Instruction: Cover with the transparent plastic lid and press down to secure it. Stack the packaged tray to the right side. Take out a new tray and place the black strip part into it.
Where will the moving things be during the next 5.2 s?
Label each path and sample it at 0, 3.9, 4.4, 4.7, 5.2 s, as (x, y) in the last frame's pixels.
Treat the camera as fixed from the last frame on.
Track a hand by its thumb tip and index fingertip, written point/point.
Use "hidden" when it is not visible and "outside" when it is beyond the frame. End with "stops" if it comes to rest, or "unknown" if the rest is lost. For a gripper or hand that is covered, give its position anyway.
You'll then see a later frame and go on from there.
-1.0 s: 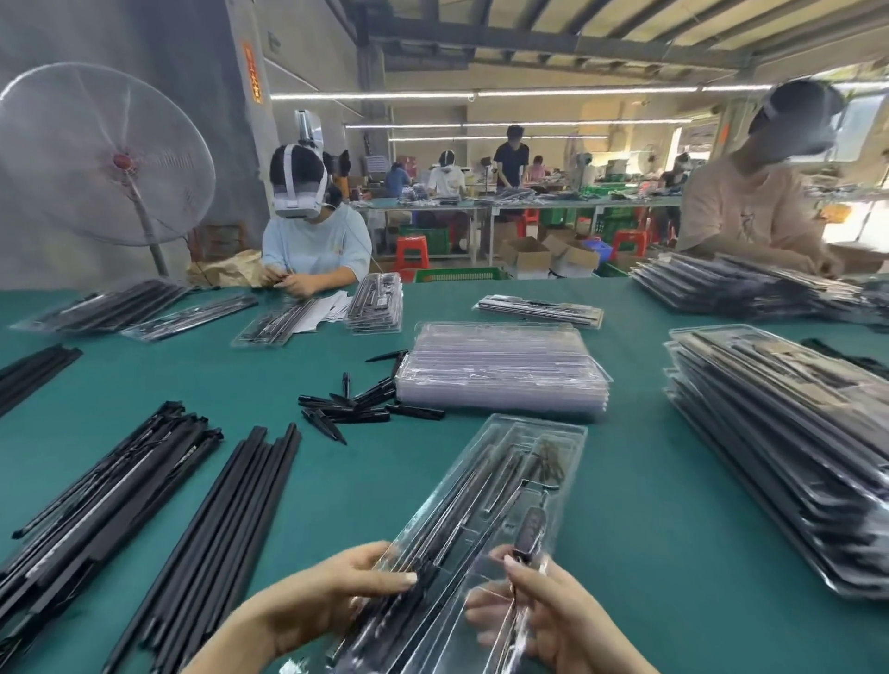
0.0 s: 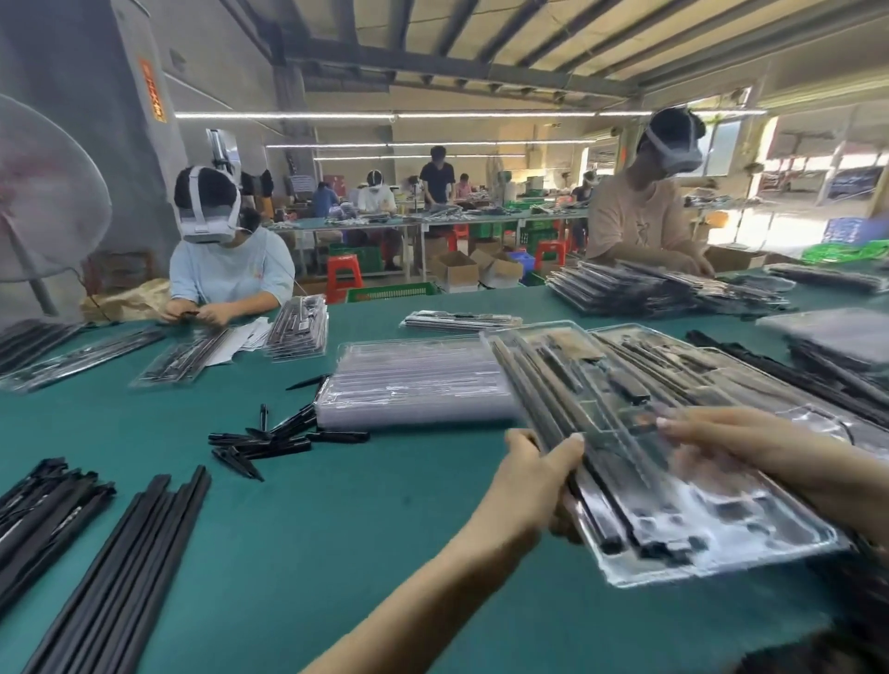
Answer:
filled clear plastic package: (650, 442) (593, 345) stops
clear hinged plastic tray: (417, 364) hidden hidden (424, 556) (420, 548)

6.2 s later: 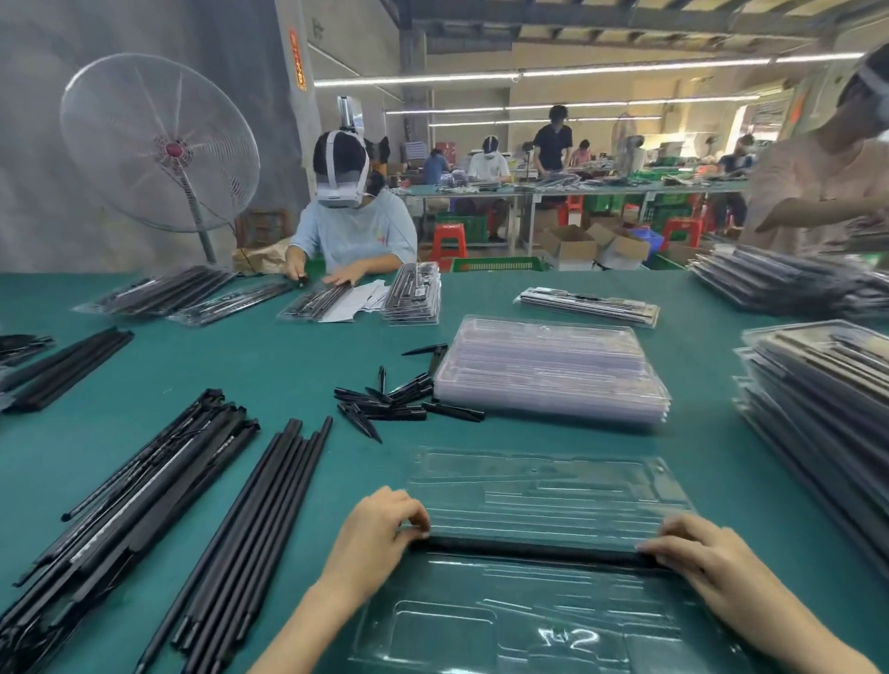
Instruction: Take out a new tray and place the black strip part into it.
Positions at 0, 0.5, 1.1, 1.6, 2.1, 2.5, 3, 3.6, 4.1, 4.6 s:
long black rod: (539, 553) (527, 547) (513, 543) (535, 572) stops
short black pointed stake: hidden hidden (393, 412) (598, 597) (621, 618) (605, 622) stops
black folding light bar with cable: hidden hidden hidden hidden hidden (159, 505) (165, 473) (173, 549) (75, 630) (253, 498)
left hand: (429, 528)/(429, 530) (422, 572)/(417, 561) (369, 431)/(389, 421) (589, 601)/(571, 588) (587, 621)/(603, 599) (208, 506)/(190, 481) (149, 502)/(140, 523) (83, 627)/(110, 577) (65, 635)/(101, 612) (130, 627)/(88, 662)
right hand: (656, 542)/(637, 549) (658, 537)/(631, 557) (644, 545)/(619, 553) (652, 585)/(628, 571) (635, 591)/(666, 618) (364, 551)/(371, 552) (212, 517)/(225, 495) (75, 616)/(96, 585) (35, 672)/outside (200, 545)/(202, 550)

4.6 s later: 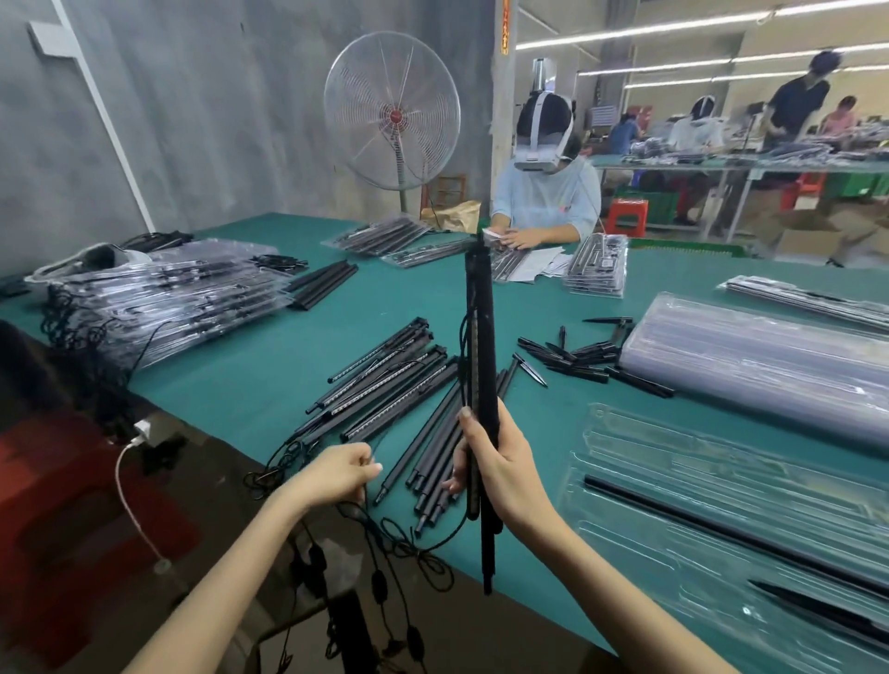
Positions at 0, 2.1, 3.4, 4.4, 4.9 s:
black folding light bar with cable: (482, 396) (572, 333) (751, 400) (690, 420) (769, 555)
right hand: (463, 410)/(460, 416) (540, 299)/(517, 308) (849, 452)/(859, 419) outside/(864, 546) outside

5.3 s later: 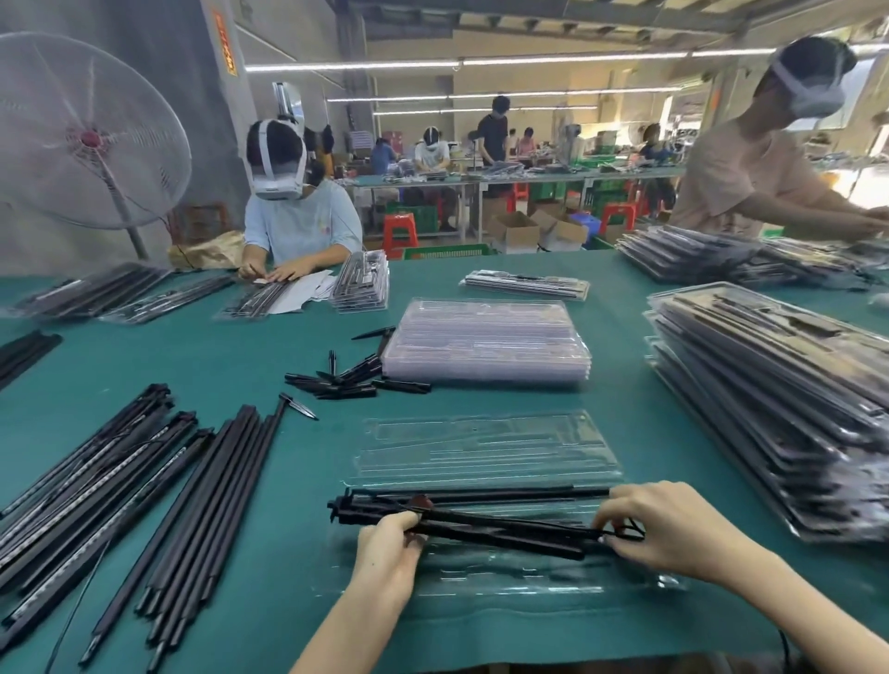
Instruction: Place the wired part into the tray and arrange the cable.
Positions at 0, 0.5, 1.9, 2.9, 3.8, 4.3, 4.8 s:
black folding light bar with cable: (472, 525) (476, 523) (490, 528) (478, 528) stops
left hand: (419, 526)/(419, 516) (329, 484)/(342, 451) (372, 517)/(379, 495) (450, 520)/(471, 494) (442, 513)/(462, 492) (449, 518)/(462, 493) (439, 503)/(465, 498)
right hand: (597, 532)/(582, 518) (613, 560)/(604, 545) (609, 514)/(604, 504) (593, 530)/(630, 531) (590, 508)/(583, 502) (592, 518)/(584, 506) (571, 545)/(584, 539)

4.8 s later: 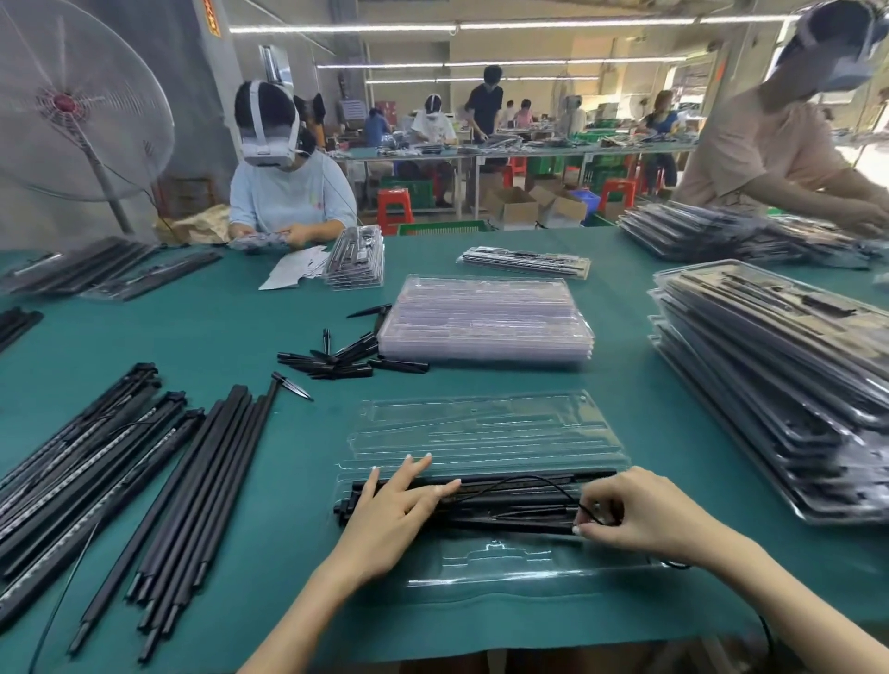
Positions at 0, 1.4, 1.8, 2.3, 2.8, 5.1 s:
left hand: (439, 487)/(466, 482) (446, 509)/(461, 472) (444, 514)/(460, 472) (477, 499)/(479, 447) (728, 541)/(634, 486) unknown
right hand: (575, 530)/(588, 524) (599, 493)/(608, 492) (596, 518)/(638, 517) (587, 498)/(627, 495) (588, 442)/(594, 456) (606, 456)/(611, 463)

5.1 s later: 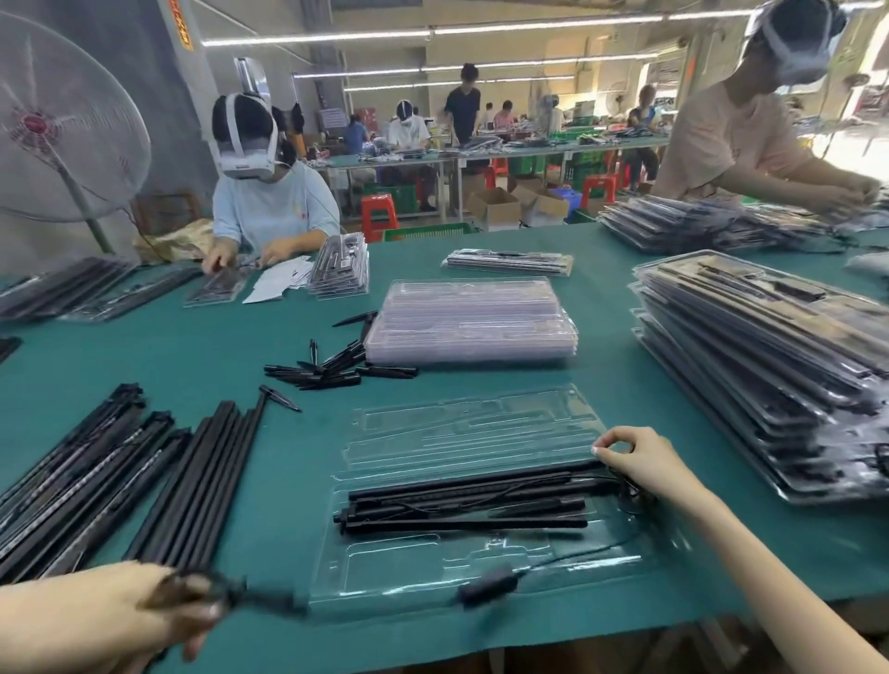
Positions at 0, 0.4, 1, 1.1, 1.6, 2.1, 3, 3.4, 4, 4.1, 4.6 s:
right hand: (592, 450)/(597, 456) (598, 447)/(601, 451) (599, 435)/(605, 446) (598, 435)/(605, 448) (595, 442)/(607, 456) (615, 455)/(613, 425) (652, 493)/(634, 481) (637, 466)/(636, 439) (634, 482)/(611, 451) (630, 467)/(610, 449) (630, 487)/(646, 493)

